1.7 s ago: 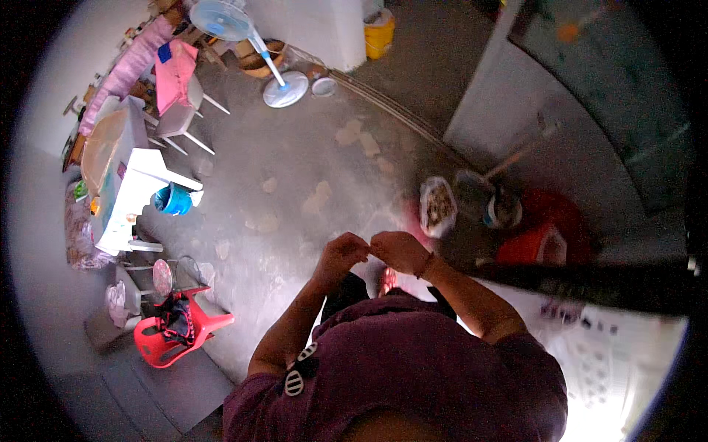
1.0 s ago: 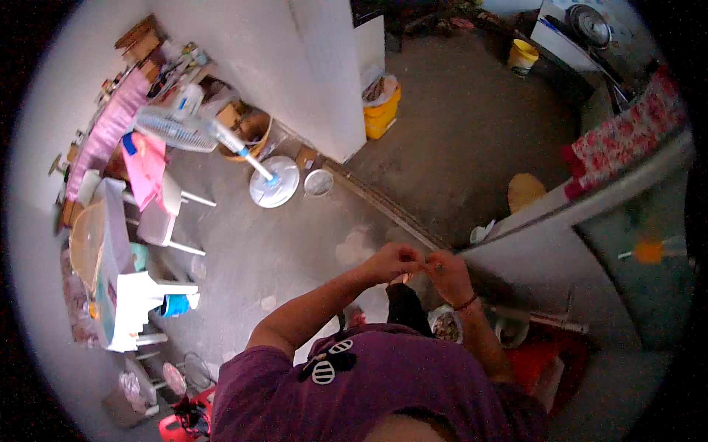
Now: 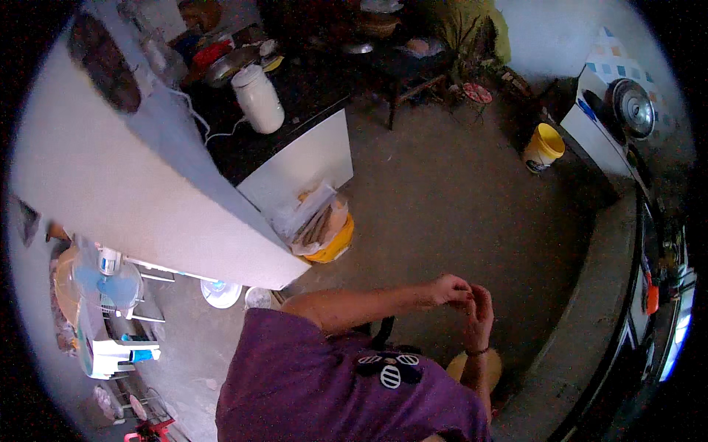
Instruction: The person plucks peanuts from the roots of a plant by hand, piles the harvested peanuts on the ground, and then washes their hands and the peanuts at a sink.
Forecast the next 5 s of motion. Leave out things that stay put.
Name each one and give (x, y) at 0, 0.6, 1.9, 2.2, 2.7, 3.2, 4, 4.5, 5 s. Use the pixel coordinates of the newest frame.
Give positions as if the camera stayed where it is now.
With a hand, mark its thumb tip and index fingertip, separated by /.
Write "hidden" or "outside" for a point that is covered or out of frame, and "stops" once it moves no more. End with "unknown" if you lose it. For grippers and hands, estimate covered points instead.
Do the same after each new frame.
chrome faucet lever: hidden hidden (661, 269) (659, 275) (660, 285) stops
left hand: (469, 297)/(468, 301) (580, 235)/(579, 236) (647, 227)/(645, 228) (647, 234)/(646, 235) (643, 262)/(642, 265) (628, 266)/(626, 272) (627, 254)/(624, 259) (639, 263)/(633, 268) (629, 265)/(629, 271)
right hand: (466, 301)/(469, 290) (580, 235)/(576, 226) (649, 252)/(645, 250) (651, 277)/(649, 281) (648, 290)/(647, 291) (638, 274)/(638, 272) (634, 265)/(633, 264) (642, 258)/(639, 258) (636, 269)/(636, 266)

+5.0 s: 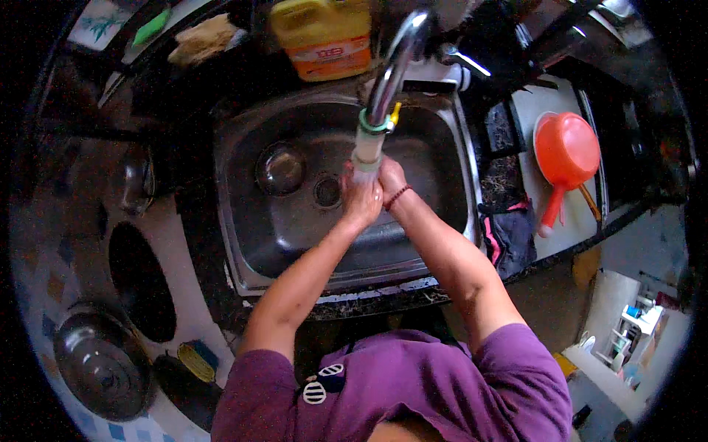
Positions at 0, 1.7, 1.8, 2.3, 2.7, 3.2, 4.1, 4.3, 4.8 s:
left hand: (372, 180)/(367, 161) (351, 142)/(375, 142) (327, 144)/(352, 145) (331, 134)/(340, 130) (361, 137)/(366, 135) (361, 139)/(369, 138) (371, 138)/(383, 139) (375, 149)/(367, 147) (372, 173)/(373, 155)
right hand: (371, 156)/(357, 156) (352, 148)/(358, 140) (332, 157)/(341, 150) (330, 190)/(324, 186) (352, 155)/(355, 146) (314, 264)/(302, 248) (353, 166)/(355, 144) (369, 150)/(356, 152) (375, 143)/(364, 152)

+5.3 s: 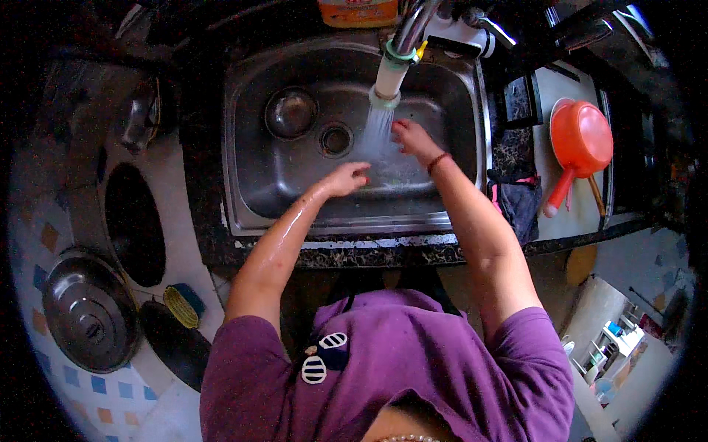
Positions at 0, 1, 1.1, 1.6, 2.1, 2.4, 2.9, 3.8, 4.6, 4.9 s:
left hand: (367, 176)/(370, 165) (371, 103)/(371, 120) (357, 100)/(363, 114) (393, 109)/(399, 109) (375, 120)/(375, 120) (377, 121)/(374, 125) (375, 117)/(375, 114) (373, 117)/(367, 99) (382, 123)/(373, 100) (376, 118)/(371, 96)
right hand: (384, 132)/(382, 130) (372, 134)/(376, 122) (370, 126)/(367, 118) (397, 112)/(391, 112) (388, 120)/(387, 126) (385, 120)/(388, 128) (381, 113)/(375, 111) (381, 115)/(378, 117) (387, 122)/(386, 124) (381, 119)/(385, 121)

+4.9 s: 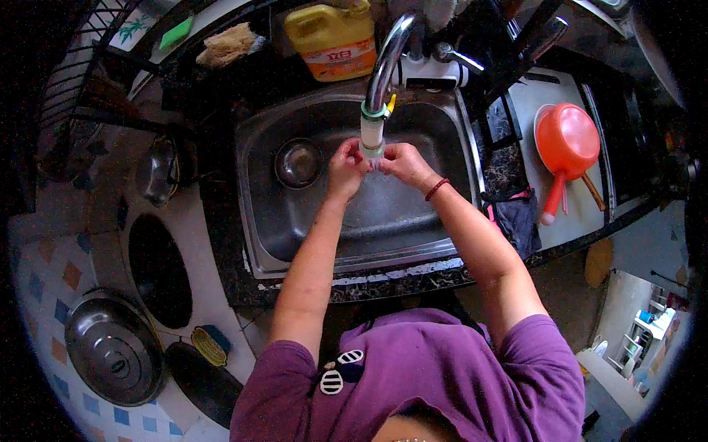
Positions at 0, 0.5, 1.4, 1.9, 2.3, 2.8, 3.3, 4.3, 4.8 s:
left hand: (372, 163)/(364, 142) (366, 162)/(369, 163) (368, 163)/(357, 178) (365, 166)/(361, 178) (366, 169)/(368, 178) (368, 168)/(365, 182) (361, 168)/(359, 147) (363, 168)/(362, 158) (369, 164)/(370, 164)

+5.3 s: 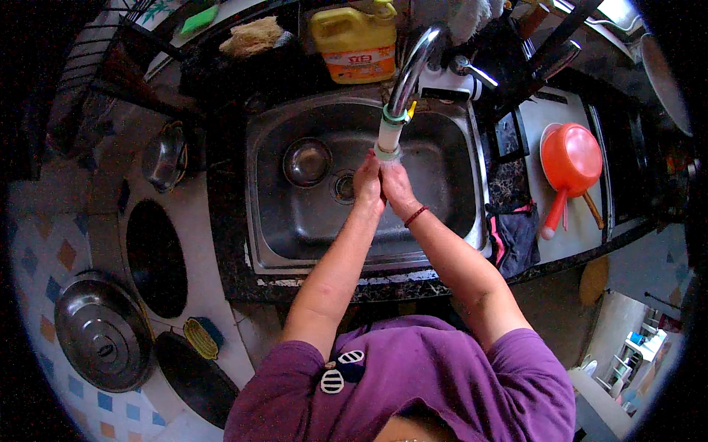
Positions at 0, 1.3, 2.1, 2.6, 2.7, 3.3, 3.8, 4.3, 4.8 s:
left hand: (377, 156)/(380, 154) (372, 163)/(374, 167) (368, 160)/(377, 159) (368, 161)/(374, 158) (372, 165)/(374, 163) (375, 165)/(377, 168) (373, 166)/(374, 166) (370, 155)/(371, 155) (382, 173)/(378, 177)
right hand: (380, 160)/(373, 160) (396, 183)/(379, 169) (380, 196)/(370, 171) (397, 191)/(384, 175) (401, 191)/(387, 176) (399, 191)/(385, 177) (385, 190)/(376, 174) (381, 199)/(371, 182) (396, 199)/(401, 192)

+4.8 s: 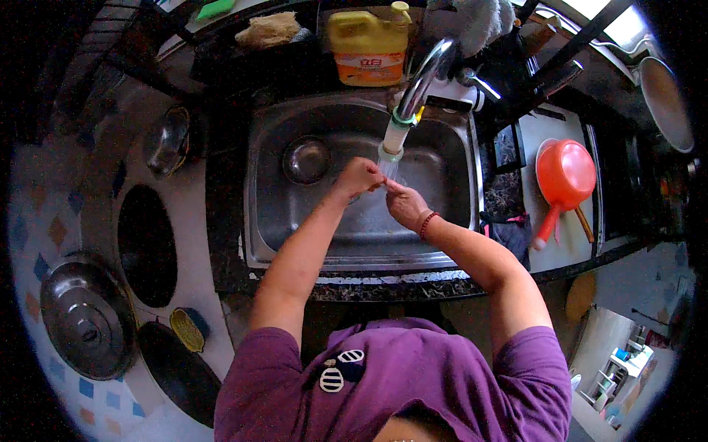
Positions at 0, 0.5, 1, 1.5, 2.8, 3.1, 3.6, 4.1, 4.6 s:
left hand: (383, 175)/(379, 179) (389, 165)/(389, 165) (364, 158)/(368, 158) (375, 167)/(372, 167) (363, 147)/(375, 146) (358, 142)/(352, 138) (397, 181)/(400, 176) (377, 138)/(403, 143) (374, 199)/(369, 191)
right hand: (393, 202)/(399, 196) (384, 195)/(389, 192) (383, 196)/(370, 181) (388, 199)/(373, 181) (374, 156)/(375, 143) (342, 175)/(340, 173) (373, 149)/(358, 150) (373, 159)/(374, 158) (485, 91)/(482, 88)

